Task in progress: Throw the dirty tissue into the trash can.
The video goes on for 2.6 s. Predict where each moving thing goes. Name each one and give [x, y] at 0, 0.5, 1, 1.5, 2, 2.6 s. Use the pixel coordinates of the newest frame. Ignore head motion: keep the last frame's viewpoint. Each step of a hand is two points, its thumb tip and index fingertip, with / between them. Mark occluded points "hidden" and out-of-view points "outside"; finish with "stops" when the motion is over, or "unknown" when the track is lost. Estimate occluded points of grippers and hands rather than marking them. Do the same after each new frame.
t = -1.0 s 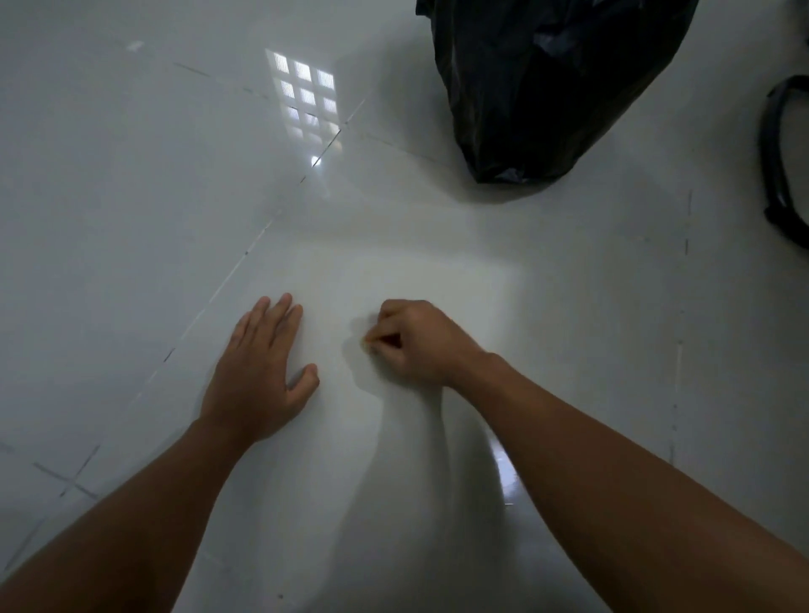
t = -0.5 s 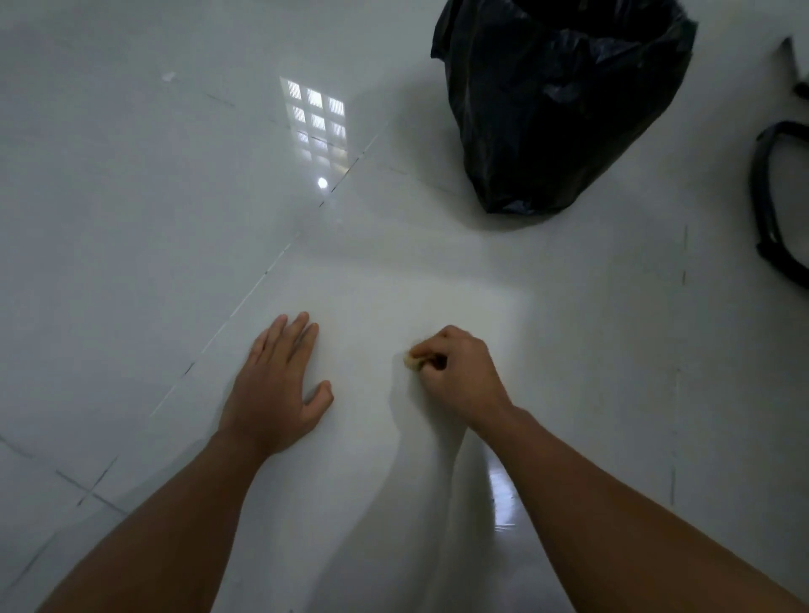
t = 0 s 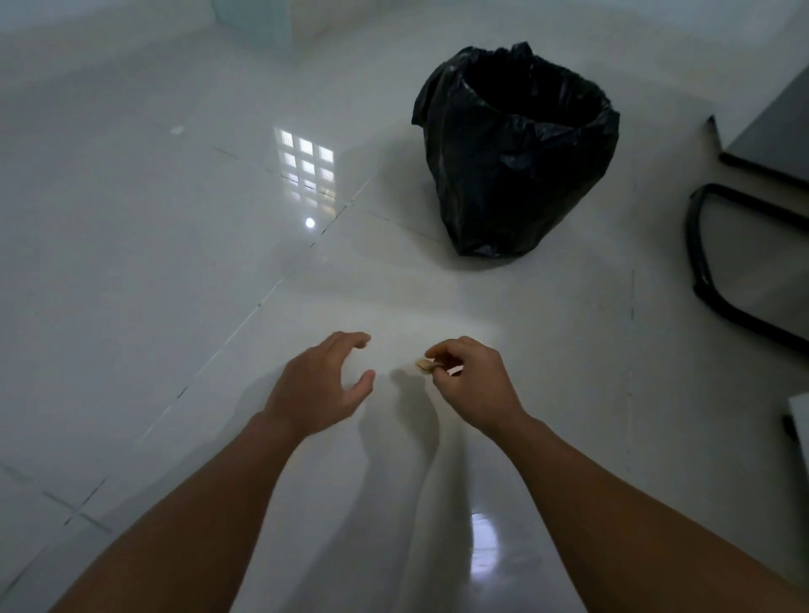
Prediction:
small crumpled yellowish tissue: [425, 365] [462, 343] [481, 328] [496, 320] [496, 313] [568, 119]
left hand: [371, 373]/[367, 339] [458, 350]/[468, 329] [468, 308]/[467, 315] [473, 327]/[475, 323] [486, 305]/[484, 297] [562, 107]/[558, 100]
right hand: [438, 369]/[426, 357] [458, 350]/[465, 326] [489, 333]/[492, 318] [511, 312]/[505, 316] [502, 314]/[503, 308] [577, 120]/[580, 118]

